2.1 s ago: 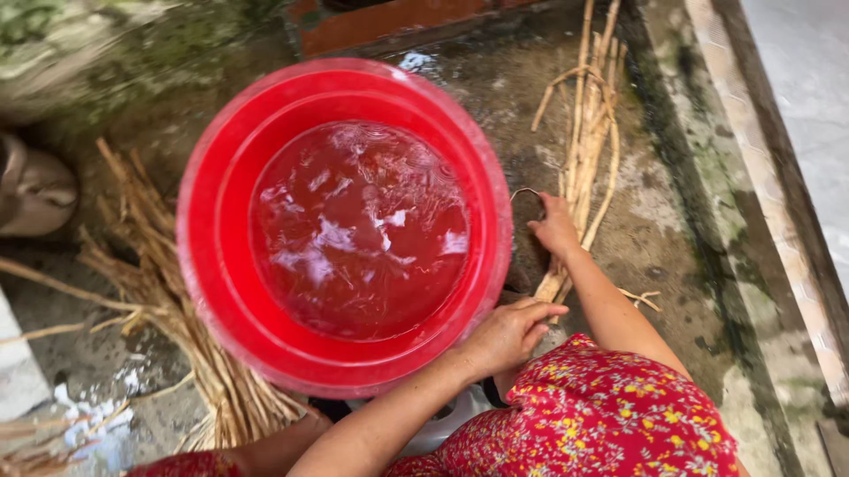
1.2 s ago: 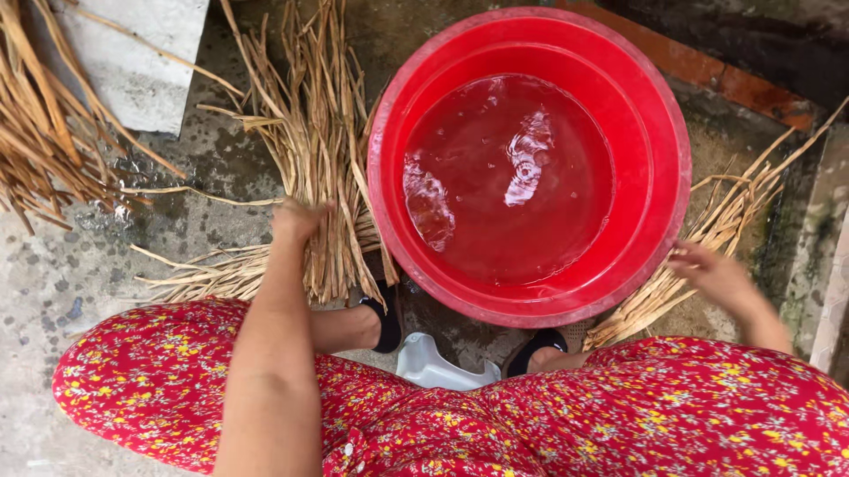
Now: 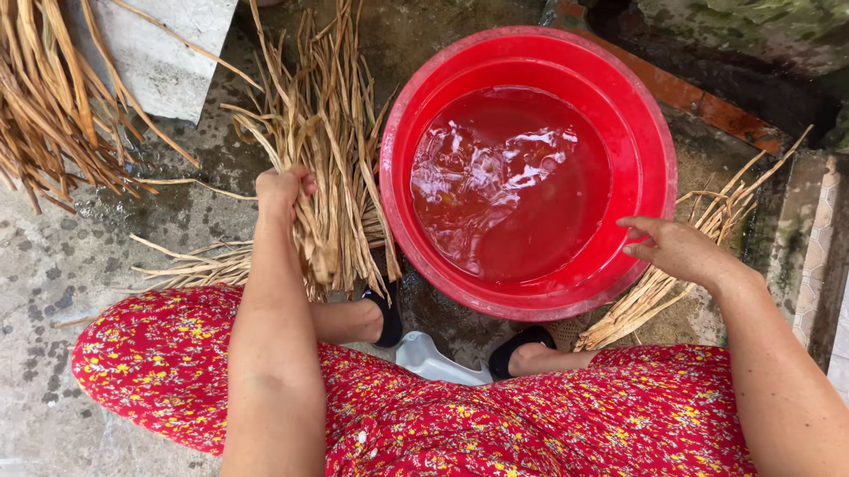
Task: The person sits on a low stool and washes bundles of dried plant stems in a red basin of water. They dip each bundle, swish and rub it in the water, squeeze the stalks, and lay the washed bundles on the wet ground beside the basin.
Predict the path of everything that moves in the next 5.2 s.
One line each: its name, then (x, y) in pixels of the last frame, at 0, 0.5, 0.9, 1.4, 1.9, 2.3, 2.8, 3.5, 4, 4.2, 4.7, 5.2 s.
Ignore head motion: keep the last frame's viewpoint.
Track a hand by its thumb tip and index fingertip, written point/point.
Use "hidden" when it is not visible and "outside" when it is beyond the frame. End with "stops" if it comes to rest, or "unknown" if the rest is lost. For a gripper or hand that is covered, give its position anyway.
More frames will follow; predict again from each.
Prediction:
bundle of dried plant stems: (300, 166) (220, 63) (494, 118) (470, 172) (465, 202) (455, 197) (444, 179) (485, 240) (430, 198) (475, 252) (423, 170) (486, 243)
left hand: (304, 166)/(307, 168) (266, 67)/(230, 48) (515, 183)/(493, 142) (452, 237)/(430, 223) (446, 280)/(443, 295) (448, 298)/(443, 304) (453, 262)/(458, 273) (421, 336)/(423, 330) (426, 272)/(424, 298) (440, 327)/(430, 357) (360, 274)/(376, 271) (447, 309)/(439, 323)
right hand: (627, 251)/(622, 221) (585, 228)/(574, 200) (557, 209)/(554, 190) (467, 243)/(472, 249) (459, 253)/(451, 254) (449, 266)/(445, 262) (433, 242)/(425, 245) (515, 187)/(507, 186) (405, 229)/(404, 227) (467, 211)/(460, 208) (554, 197)/(507, 203) (509, 197)/(491, 199)

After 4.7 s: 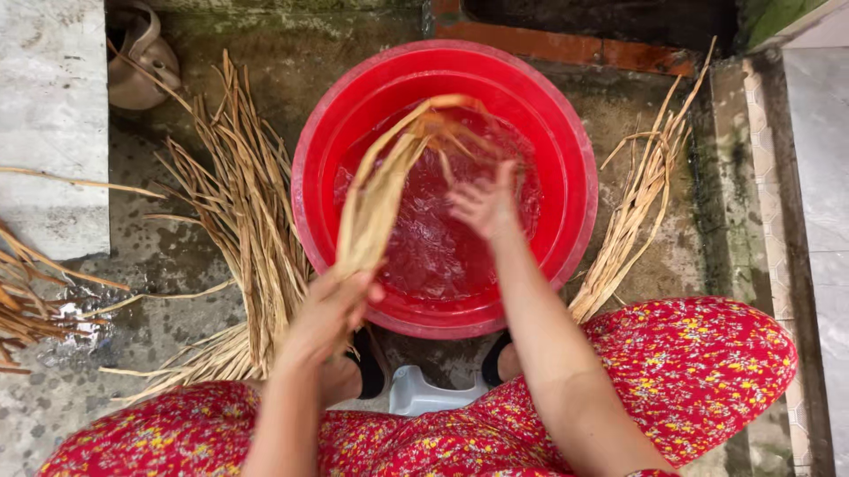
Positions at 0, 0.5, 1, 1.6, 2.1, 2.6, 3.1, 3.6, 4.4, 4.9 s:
bundle of dried plant stems: (387, 172) (469, 221) (414, 187) (423, 202) (465, 181) (403, 230) (710, 94) (604, 222) (645, 168) hidden
left hand: (362, 279)/(375, 273) (448, 288)/(446, 303) (414, 267)/(407, 268) (448, 294)/(447, 290) (431, 240)/(423, 249) (407, 213)/(408, 214) (452, 50)/(447, 36) (419, 135)/(424, 130) (225, 172)/(225, 163) (269, 272)/(242, 276)
right hand: (516, 161)/(479, 180) (478, 174)/(463, 182) (422, 248)/(420, 245) (415, 254)/(413, 243) (449, 239)/(443, 245) (470, 281)/(471, 283) outside (577, 278)/(577, 278) (592, 287)/(602, 284) (657, 64)/(643, 31)

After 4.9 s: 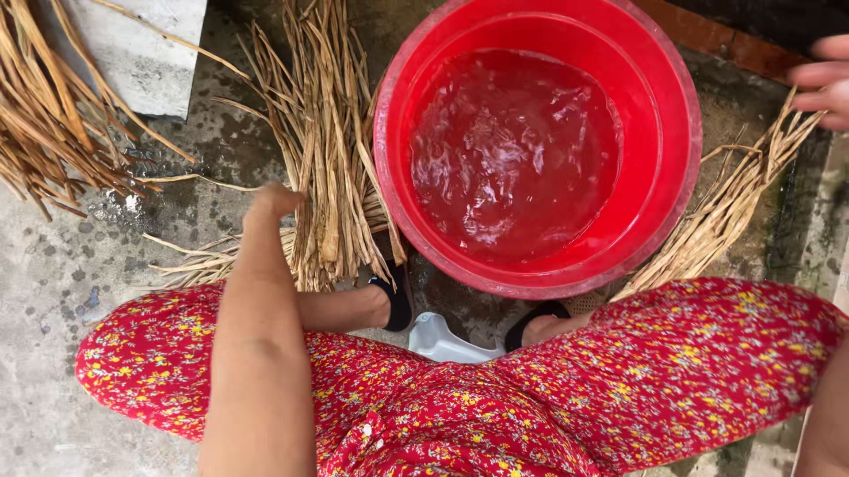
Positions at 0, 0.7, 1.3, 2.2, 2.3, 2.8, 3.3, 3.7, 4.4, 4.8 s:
bundle of dried plant stems: hidden hidden (305, 150) (243, 42) (215, 29) (493, 38) (476, 117) (485, 124) (517, 122) (489, 157)
left hand: (311, 196)/(283, 193) (317, 194)/(307, 203) (317, 184)/(307, 190) (285, 95)/(252, 49) (269, 73)/(220, 21) (510, 113)/(498, 54) (478, 223)/(471, 191) (487, 231)/(469, 217) (470, 209)/(463, 208) (477, 212)/(470, 215)
right hand: (817, 68)/(810, 28) (633, 200)/(632, 163) (635, 201)/(636, 165) (629, 197)/(626, 161) (627, 198)/(626, 163) (605, 202)/(609, 169) (544, 180)/(554, 174) (498, 197)/(502, 197) (508, 215)/(510, 222) (446, 257)/(453, 255)

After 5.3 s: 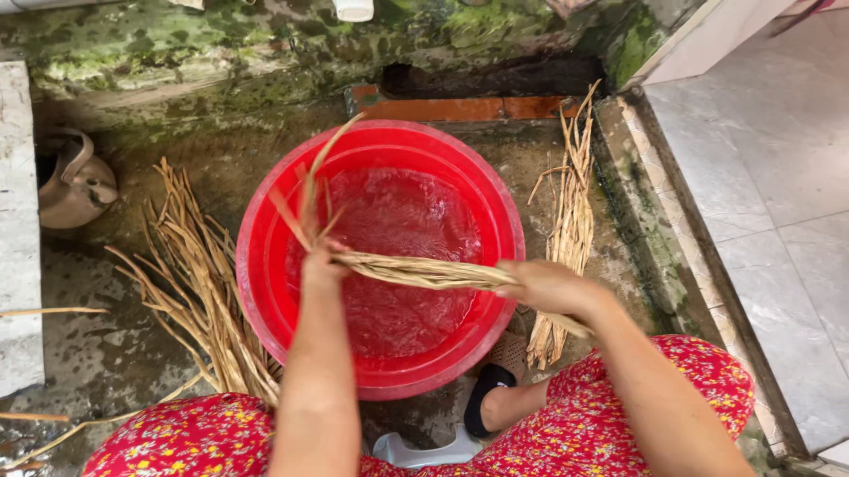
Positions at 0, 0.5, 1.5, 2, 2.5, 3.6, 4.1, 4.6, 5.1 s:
bundle of dried plant stems: (398, 269) (416, 219) (442, 193) (369, 288) (455, 238) (371, 237) (369, 245) (378, 252) (381, 255)
left hand: (320, 230)/(329, 234) (392, 241)/(407, 264) (317, 244)/(335, 246) (350, 252)/(357, 248) (272, 249)/(299, 250) (317, 162)/(280, 150) (300, 278)/(299, 288) (383, 295)/(382, 316) (414, 325)/(407, 323)
right hand: (496, 296)/(497, 285) (440, 285)/(440, 280) (519, 242)/(516, 237) (445, 350)/(446, 332) (584, 276)/(573, 260) (466, 287)/(462, 276) (389, 330)/(390, 322) (405, 295)/(400, 293) (401, 313)/(403, 308)

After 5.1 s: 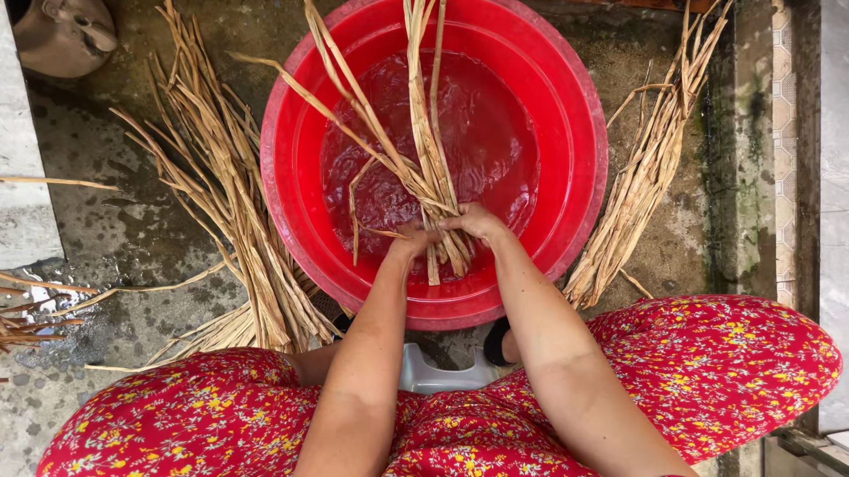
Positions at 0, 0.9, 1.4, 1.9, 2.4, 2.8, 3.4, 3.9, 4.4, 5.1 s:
bundle of dried plant stems: (418, 152) (420, 150) (443, 115) (437, 146) (465, 112) (439, 132) (434, 121) (406, 192) (666, 97) (619, 171)
left hand: (442, 233)/(435, 229) (456, 249)/(459, 247) (422, 223)/(419, 219) (419, 200)/(422, 217) (446, 187)/(448, 189) (460, 244)/(464, 246) (447, 211)/(435, 223) (405, 164)/(409, 163) (439, 4)/(436, 2) (295, 91)/(302, 86)
right hand: (432, 220)/(434, 214) (435, 224)/(437, 217) (497, 175)/(499, 170) (422, 251)/(429, 259) (473, 188)/(482, 189) (432, 219)/(435, 217) (423, 226)/(417, 220) (517, 241)/(516, 249) outside (575, 254)/(594, 257)

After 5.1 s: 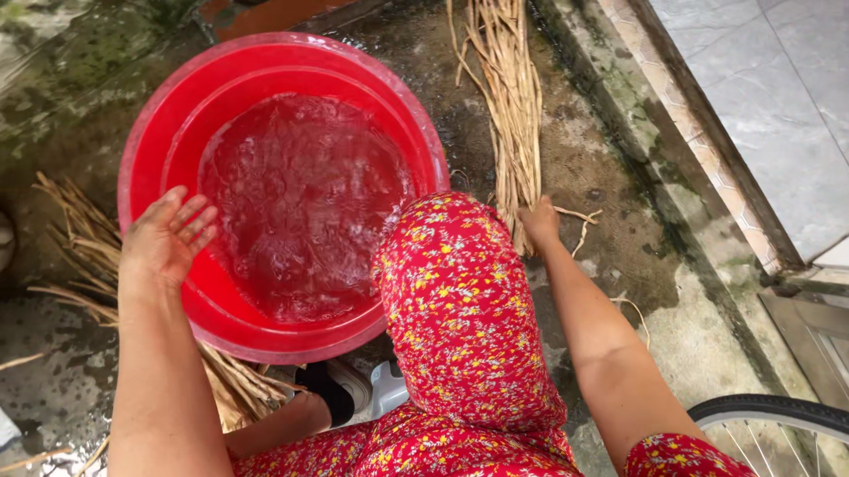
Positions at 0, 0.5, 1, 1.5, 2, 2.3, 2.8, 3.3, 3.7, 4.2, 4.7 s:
bundle of dried plant stems: (512, 113) (511, 47) hidden hidden hidden hidden hidden hidden hidden hidden hidden
bundle of dried plant stems: hidden hidden hidden (214, 296) (199, 291) (151, 288) outside (236, 128) (302, 166) (293, 168) (350, 178)
left hand: (170, 198)/(181, 189) (73, 290)/(65, 283) (257, 308)/(210, 341) (256, 331)/(243, 344) (246, 322)/(237, 341) (194, 323)/(185, 319) (15, 322)/outside (296, 173)/(260, 165) (361, 241)/(328, 232) (377, 244)/(369, 238) (378, 241)/(367, 250)
right hand: (516, 206)/(536, 199) (555, 107)/(556, 98) (404, 73)/(391, 51) (423, 110)/(409, 83) (416, 122)/(403, 94) (421, 119)/(409, 92) (390, 130)/(378, 105) (369, 177)/(359, 157) (386, 179)/(401, 177) (365, 209)/(368, 208) (354, 289)/(354, 282)

